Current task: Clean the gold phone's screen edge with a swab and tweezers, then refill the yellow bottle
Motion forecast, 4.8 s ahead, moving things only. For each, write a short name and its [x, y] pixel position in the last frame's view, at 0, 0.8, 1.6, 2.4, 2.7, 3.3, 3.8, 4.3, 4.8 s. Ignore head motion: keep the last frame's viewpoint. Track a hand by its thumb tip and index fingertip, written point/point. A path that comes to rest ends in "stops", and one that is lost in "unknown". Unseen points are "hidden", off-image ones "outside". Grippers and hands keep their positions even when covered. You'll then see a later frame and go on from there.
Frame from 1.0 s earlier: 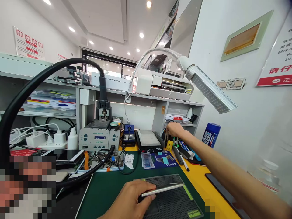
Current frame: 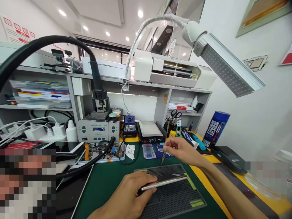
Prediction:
white and gold smartphone: [164, 183] [164, 180] [161, 181] [160, 183] [160, 180] [158, 174] stops
long metal tweezers: [165, 153] [173, 151] [175, 162] [175, 167] [176, 166] [179, 164] [178, 165] [176, 170] [186, 159]
left hand: [156, 187]/[162, 185] [156, 183]/[164, 181] [156, 184]/[163, 181] [155, 186]/[160, 192] [155, 183]/[164, 179] [156, 177]/[162, 170] [155, 176]/[161, 173] [155, 176]/[162, 171] [155, 175]/[159, 176]
right hand: [163, 148]/[166, 152] [165, 155]/[166, 161] [163, 170]/[164, 171] [162, 176]/[159, 176] [162, 173]/[160, 173] [164, 167]/[162, 168] [164, 170]/[161, 170] [161, 174]/[158, 171] [167, 163]/[166, 166]

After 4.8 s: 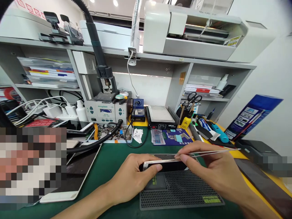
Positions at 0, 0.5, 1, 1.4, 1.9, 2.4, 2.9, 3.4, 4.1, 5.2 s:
white and gold smartphone: [167, 165] [166, 165] [169, 176] [170, 183] [170, 183] [170, 184] [167, 168] [167, 166] stops
long metal tweezers: [208, 153] [203, 155] [195, 153] [194, 158] [194, 158] [194, 160] [207, 155] [207, 157] [205, 160] [195, 160]
left hand: [163, 165]/[168, 165] [163, 164]/[168, 163] [162, 181]/[169, 176] [162, 190]/[171, 181] [163, 189]/[171, 181] [163, 189]/[171, 183] [164, 169]/[170, 167] [164, 165]/[169, 164] [164, 164]/[169, 163] [163, 164]/[167, 159]
right hand: [180, 155]/[178, 157] [178, 157]/[176, 159] [179, 157]/[181, 162] [177, 163]/[180, 167] [178, 165]/[180, 169] [176, 167]/[177, 170] [179, 158]/[177, 159] [179, 158]/[176, 160] [178, 160]/[173, 160] [174, 161]/[171, 161]

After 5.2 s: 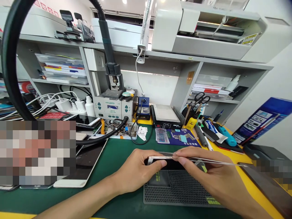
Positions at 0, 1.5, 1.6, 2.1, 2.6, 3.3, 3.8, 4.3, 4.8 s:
long metal tweezers: [202, 160] [200, 157] [201, 157] [202, 161] [191, 168] [197, 164] [201, 164] [201, 166] [204, 166]
left hand: [168, 161]/[172, 158] [166, 156]/[164, 162] [165, 155]/[163, 162] [165, 155]/[165, 162] [164, 156]/[158, 164] stops
right hand: [180, 160]/[176, 159] [176, 153]/[173, 152] [177, 153]/[173, 152] [176, 156]/[172, 154] [172, 162]/[165, 158] [177, 157]/[171, 154] [179, 156]/[173, 154] [180, 159]/[175, 157] [181, 158]/[176, 156]

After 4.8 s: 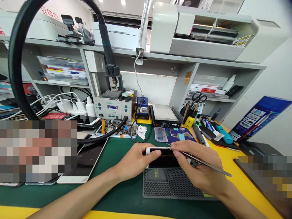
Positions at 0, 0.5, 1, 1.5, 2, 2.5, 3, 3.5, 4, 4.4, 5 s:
white and gold smartphone: [168, 158] [168, 159] [168, 159] [168, 160] [169, 161] [169, 161] [169, 161] [171, 164] [173, 168] stops
long metal tweezers: [198, 160] [201, 159] [202, 156] [202, 156] [205, 151] [204, 151] [204, 153] [198, 147] [196, 149] [196, 150] [194, 152]
left hand: [162, 151]/[157, 160] [162, 151]/[158, 160] [163, 154]/[164, 160] [164, 158]/[166, 161] [164, 159]/[166, 163] [165, 159]/[166, 162] [165, 159]/[166, 162] [165, 167]/[169, 168] [165, 173]/[170, 170] stops
right hand: [178, 153]/[173, 151] [179, 153]/[175, 151] [180, 152]/[176, 152] [179, 153]/[175, 155] [182, 149]/[179, 153] [182, 150]/[179, 154] [181, 151]/[177, 154] [182, 149]/[181, 153] [180, 151]/[180, 157] [179, 152]/[179, 158] [178, 156]/[176, 160]

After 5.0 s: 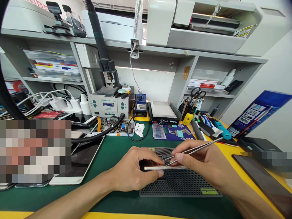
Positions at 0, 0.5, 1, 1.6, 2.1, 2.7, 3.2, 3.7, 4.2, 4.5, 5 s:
white and gold smartphone: [170, 167] [168, 168] [168, 169] [166, 163] [165, 160] [165, 159] [166, 160] [167, 159] [167, 158] [167, 154] [148, 152]
long metal tweezers: [193, 150] [193, 152] [192, 156] [197, 157] [197, 163] [199, 162] [206, 152] [206, 155] [220, 151] [208, 142] [213, 134]
left hand: [162, 173]/[168, 169] [163, 176]/[168, 171] [162, 176]/[166, 175] [163, 169]/[166, 169] [162, 160]/[165, 165] [163, 159]/[166, 162] [163, 160]/[164, 163] [164, 158]/[166, 162] [163, 160]/[164, 160] [159, 154]/[157, 156] [147, 133]/[149, 129]
right hand: [175, 154]/[174, 158] [174, 158]/[172, 160] [168, 162]/[166, 163] [171, 161]/[168, 163] [170, 162]/[166, 159] [171, 159]/[168, 157] [181, 149]/[177, 151] [177, 155]/[174, 155] [189, 144]/[186, 147] [188, 131]/[182, 129] [198, 130]/[184, 133]

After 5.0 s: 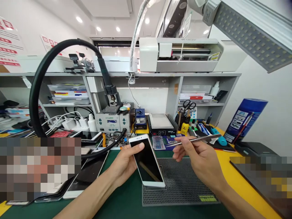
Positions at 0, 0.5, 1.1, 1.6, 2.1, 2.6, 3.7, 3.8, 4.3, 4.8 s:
white and gold smartphone: [147, 161] [141, 180] [142, 179] [139, 180] [145, 173] [166, 152] [163, 157] stops
long metal tweezers: [194, 141] [194, 178] [172, 161] [172, 144] hidden hidden hidden hidden hidden hidden
left hand: [145, 144]/[147, 140] [145, 144]/[148, 158] [144, 147]/[148, 162] [141, 144]/[145, 156] [145, 136]/[148, 149] [167, 138]/[167, 136] [163, 146]/[164, 135] [163, 146]/[164, 135] [162, 141]/[162, 135] [162, 140]/[161, 135]
right hand: [183, 139]/[174, 142] [170, 173]/[165, 170] [162, 162]/[156, 165] [168, 150]/[182, 160] [157, 167]/[155, 147] [161, 159]/[157, 152] [158, 169]/[156, 149] [158, 169]/[156, 149] [157, 171]/[156, 150] [158, 172]/[156, 152]

